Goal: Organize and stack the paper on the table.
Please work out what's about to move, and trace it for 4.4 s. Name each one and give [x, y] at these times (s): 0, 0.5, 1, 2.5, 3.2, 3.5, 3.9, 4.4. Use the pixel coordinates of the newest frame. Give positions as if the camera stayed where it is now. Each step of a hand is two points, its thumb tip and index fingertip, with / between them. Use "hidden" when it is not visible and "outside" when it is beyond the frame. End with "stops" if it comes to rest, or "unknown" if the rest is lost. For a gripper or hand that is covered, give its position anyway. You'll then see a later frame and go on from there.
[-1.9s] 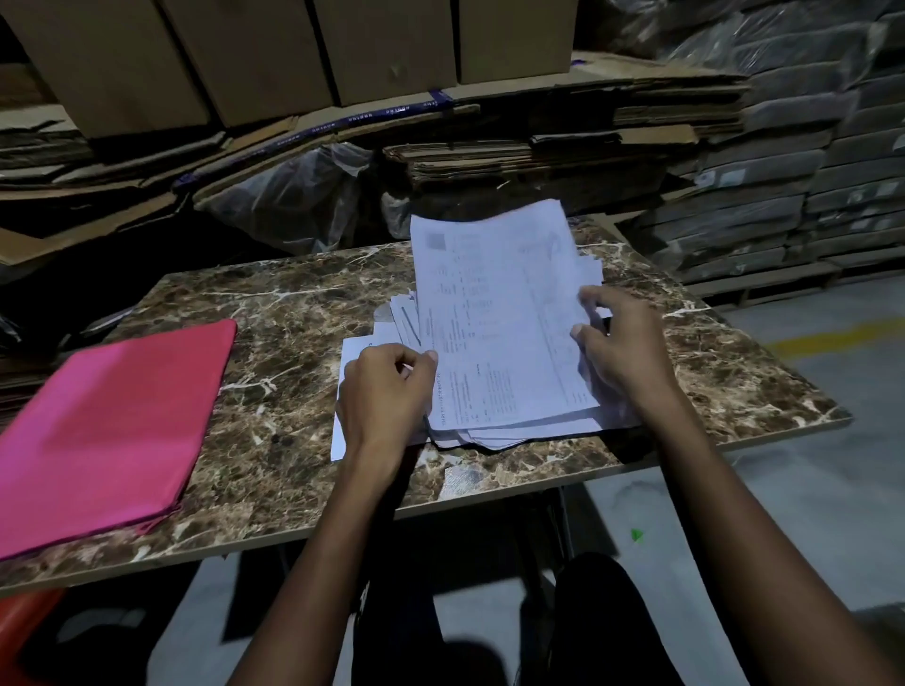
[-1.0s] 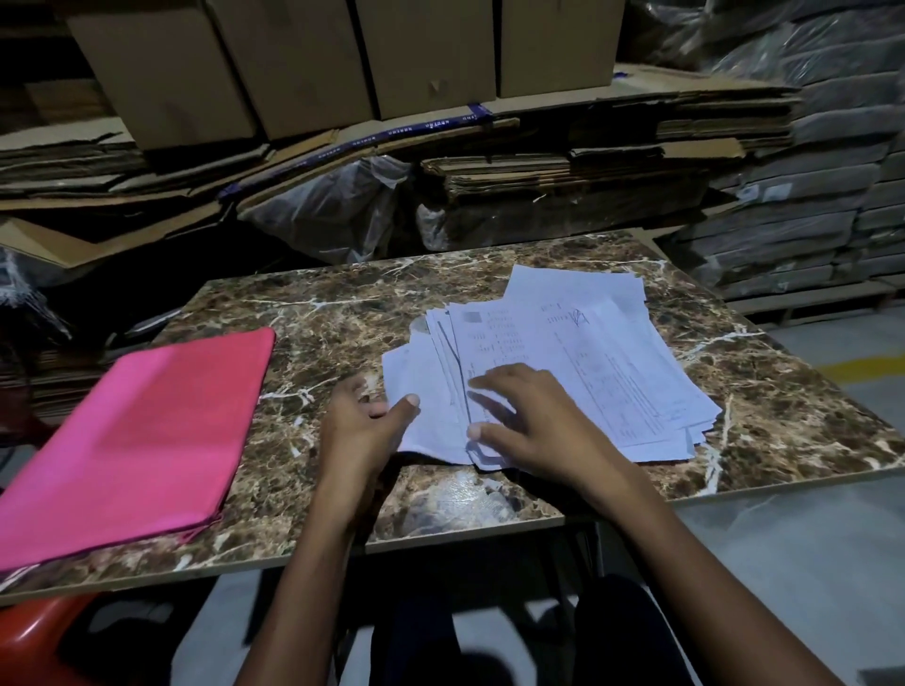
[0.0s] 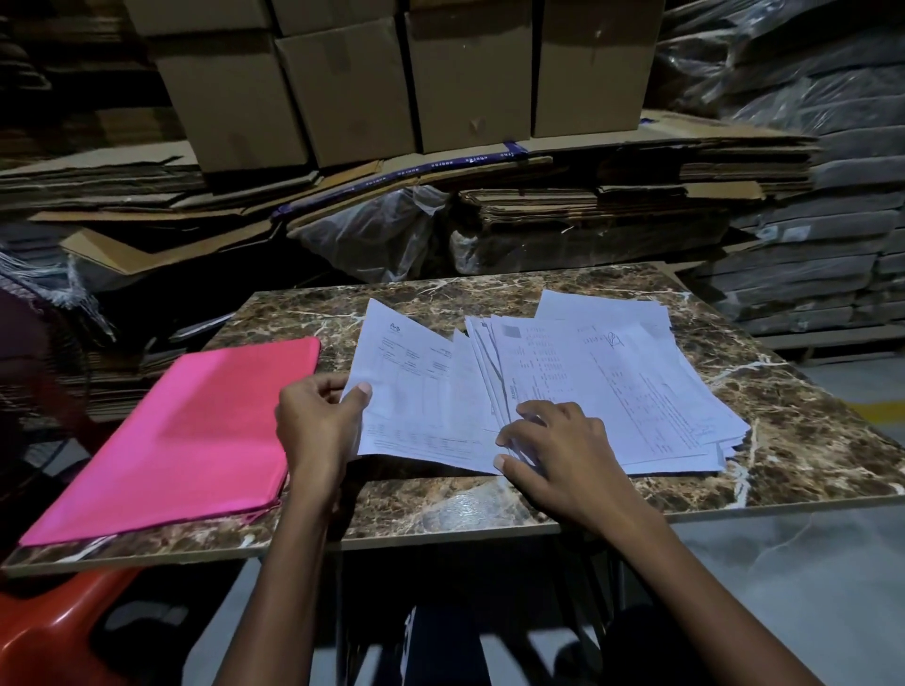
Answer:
table-printed sheet with round purple stamp: [421, 389] [313, 372] [265, 376] [582, 387] [592, 381] stops
faintly printed sheet with large QR code: hidden hidden hidden [470, 389] [470, 389] [473, 380] [472, 383] [443, 379]
left hand: [360, 387]/[351, 382] [215, 397]/[207, 391] [194, 430]/[183, 432] [492, 421]/[441, 398] [486, 425]/[430, 392] [489, 417]/[472, 408] [457, 401]/[452, 408] [387, 383]/[384, 389]
right hand: [500, 457]/[503, 443] [466, 446]/[473, 428] [369, 459]/[371, 483] [675, 371]/[672, 362] [564, 403]/[572, 383] [503, 480]/[502, 429] [515, 456]/[509, 438] [520, 450]/[513, 435]

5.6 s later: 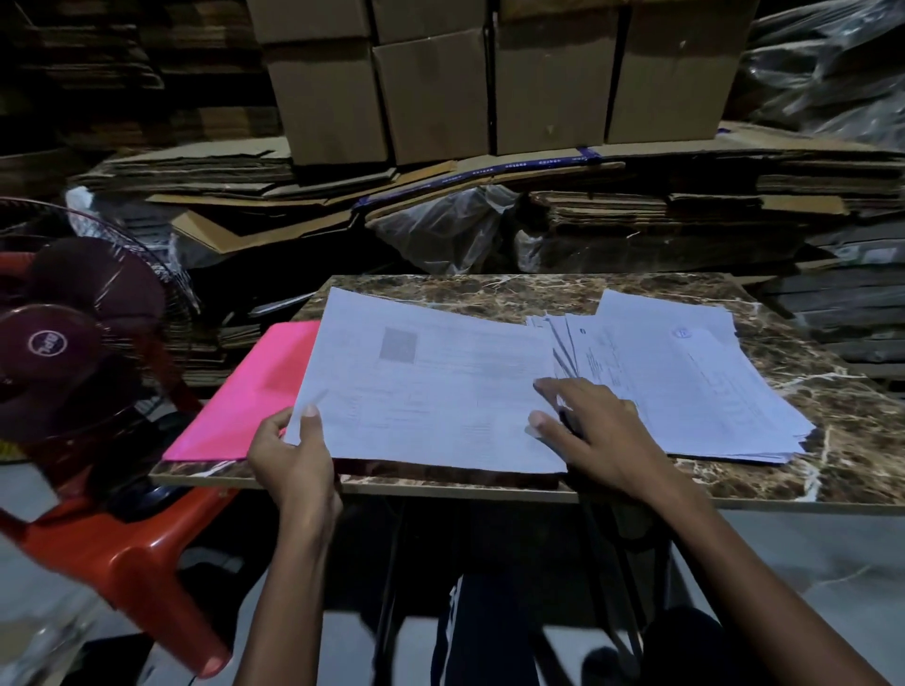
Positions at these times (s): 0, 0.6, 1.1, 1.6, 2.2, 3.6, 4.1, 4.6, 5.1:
faintly printed sheet with large QR code: [431, 385] [499, 427] [620, 363] [650, 341] [659, 310] [650, 388] [640, 390] [642, 401] [630, 401]
loose stack of white papers: [672, 389] [672, 389] [672, 389] [672, 389] [672, 389] [667, 383] [657, 384] [653, 389] [644, 386]
left hand: [311, 405]/[308, 410] [385, 400]/[359, 390] [560, 414]/[530, 369] [576, 371]/[560, 332] [567, 354]/[562, 324] [610, 341]/[551, 341] [584, 349]/[574, 351] [565, 367]/[572, 351] [548, 364]/[562, 350]
right hand: [535, 411]/[537, 383] [604, 388]/[616, 369] [731, 389]/[752, 377] [747, 393]/[769, 376] [745, 397]/[748, 387] [734, 376]/[762, 372] [682, 369]/[725, 374] [715, 334]/[734, 354] [705, 336]/[715, 347]

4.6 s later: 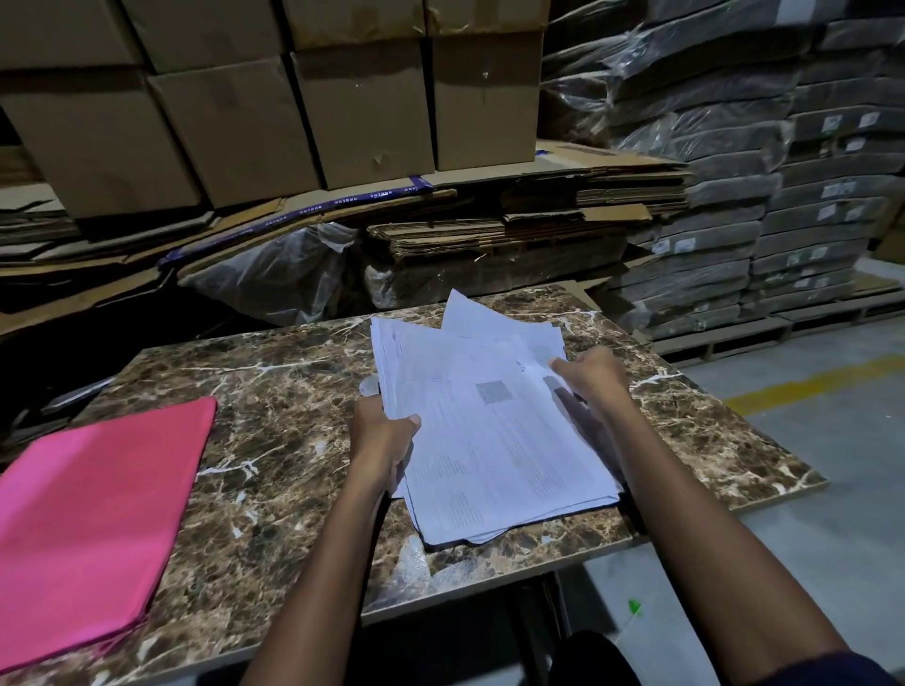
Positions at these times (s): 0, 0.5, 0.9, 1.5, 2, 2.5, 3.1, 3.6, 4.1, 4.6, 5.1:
faintly printed sheet with large QR code: [495, 446] [481, 451] [462, 456] [417, 479] [405, 475] [401, 484] [425, 491] [390, 483] [340, 479] [308, 483] [293, 490]
loose stack of white papers: [495, 438] [485, 438] [469, 448] [433, 469] [420, 468] [420, 478] [439, 489] [411, 484] [351, 479] [316, 484] [299, 490]
thin bundle of white sheets: [509, 332] [500, 328] [526, 328] [540, 363] [568, 373] stops
invoice with 'me n moms' logo: hidden hidden hidden hidden hidden hidden hidden hidden [539, 465] [533, 477] [554, 527]
left hand: [413, 423]/[417, 404] [393, 425]/[402, 409] [374, 435]/[381, 427] [340, 442]/[336, 424] [327, 451]/[326, 426] [331, 455]/[328, 431] [384, 429]/[354, 391] [528, 459]/[530, 461] [474, 446]/[474, 459] [446, 438]/[444, 457] [441, 440]/[438, 453]
right hand: [553, 358]/[571, 377] [547, 360]/[557, 370] [571, 359]/[573, 367] [600, 365]/[605, 371] [537, 426]/[560, 441] [542, 452]/[560, 420] [549, 444]/[568, 413] [554, 443]/[583, 410] [583, 444]/[611, 405] [625, 473]/[650, 422] [690, 553]/[707, 514]

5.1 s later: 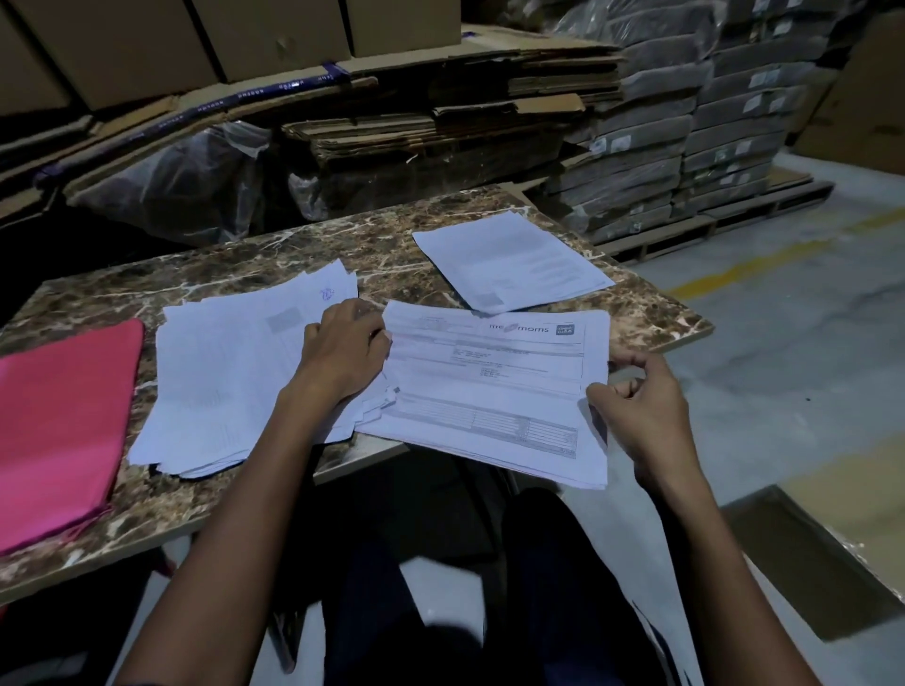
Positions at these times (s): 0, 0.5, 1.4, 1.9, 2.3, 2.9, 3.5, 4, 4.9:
invoice with 'me n moms' logo: [488, 389] [501, 399] [559, 423] [541, 428] [434, 406] [448, 288] [446, 256] [415, 381] [276, 344]
left hand: [381, 330]/[380, 344] [381, 334]/[378, 336] [443, 463]/[432, 512] [459, 449]/[473, 444] [351, 424]/[348, 413] [303, 343]/[294, 379] [376, 335]/[390, 386] [356, 313]/[310, 247] [191, 363]/[180, 353]
right hand: [599, 391]/[613, 359] [594, 421]/[593, 407] [623, 504]/[624, 494] [571, 506]/[588, 480] [538, 454]/[544, 440] [549, 322]/[544, 318] [546, 249]/[542, 266] [437, 301]/[439, 305] [372, 314]/[384, 287]

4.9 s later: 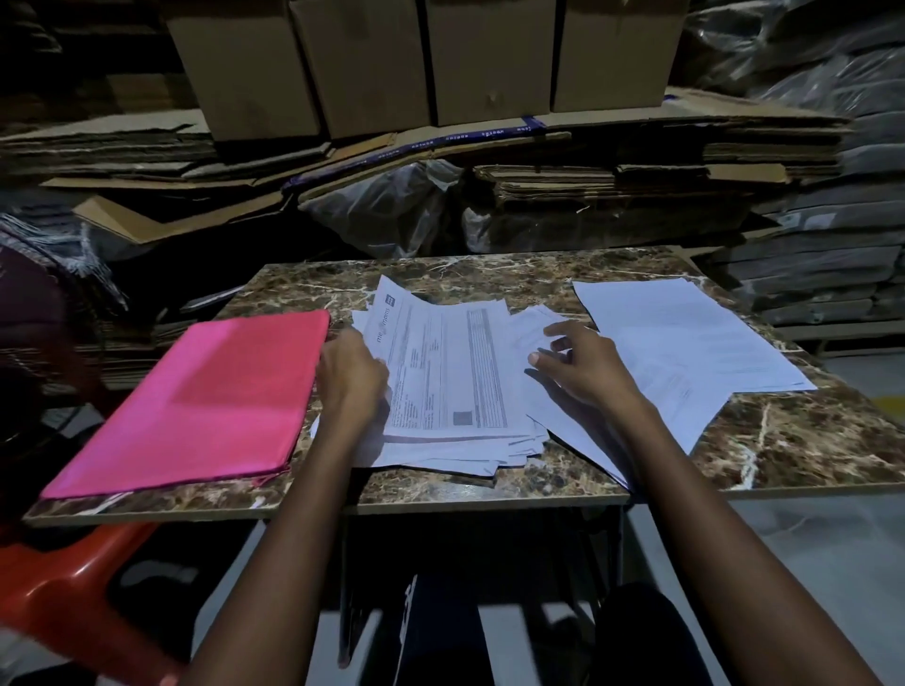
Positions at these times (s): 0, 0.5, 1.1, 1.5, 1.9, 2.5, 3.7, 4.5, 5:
invoice with 'me n moms' logo: [445, 365] [438, 384] stops
creased sheet with blue signature: [636, 396] [636, 396] [651, 407] [678, 406] [720, 436] [750, 422] [718, 343] [727, 353] [721, 355]
densely printed form with corner QR code: hidden hidden hidden hidden hidden hidden [575, 423] [585, 411] [558, 317]
left hand: [369, 363]/[362, 351] [431, 392]/[426, 347] [583, 471]/[589, 408] [629, 455]/[626, 458] [745, 514]/[700, 491] [643, 507]/[643, 514] [593, 357]/[579, 336] [605, 359]/[587, 358] [507, 315]/[500, 315]
right hand: [533, 357]/[547, 333] [583, 478]/[605, 433] [718, 527]/[662, 459] [756, 525]/[826, 506] [807, 495]/[766, 504] [767, 473]/[841, 489] [800, 367]/[783, 370] [822, 374]/[804, 370] [804, 378]/[785, 382]

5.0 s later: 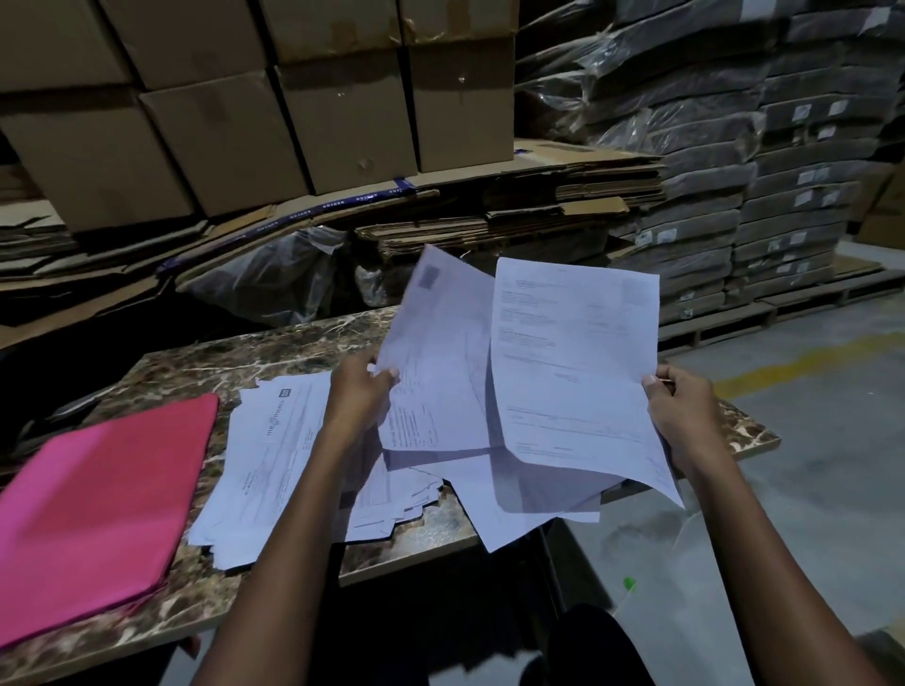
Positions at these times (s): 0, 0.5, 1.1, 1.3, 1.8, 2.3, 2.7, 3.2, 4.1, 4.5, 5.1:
creased sheet with blue signature: [577, 371] [461, 412] [399, 454] [376, 434] [343, 415] [305, 443] [301, 456] stops
densely printed form with corner QR code: [438, 361] [354, 436] [330, 525] [321, 560] [270, 403] hidden hidden hidden hidden hidden hidden
faintly printed white sheet: [512, 506] [512, 506] [512, 506] [512, 506] [512, 506] [512, 506] [512, 506] [512, 506] [559, 440] [558, 444] [526, 440]
left hand: [390, 368]/[385, 368] [341, 444]/[349, 446] [355, 444]/[355, 438] [331, 436]/[336, 425] [285, 411]/[269, 468] [266, 428]/[261, 442] [281, 446]/[244, 467] [330, 461]/[311, 472] [468, 422]/[442, 384] [464, 430]/[434, 395] [428, 420]/[412, 438]
right hand: [646, 378]/[634, 383] [542, 392]/[533, 407] [475, 401]/[479, 386] [457, 396]/[468, 377] [445, 379]/[459, 363] [395, 386]/[410, 367] [375, 411]/[401, 393] [384, 402]/[405, 383] [559, 483]/[575, 469] [568, 480]/[578, 468] [580, 481]/[581, 470]

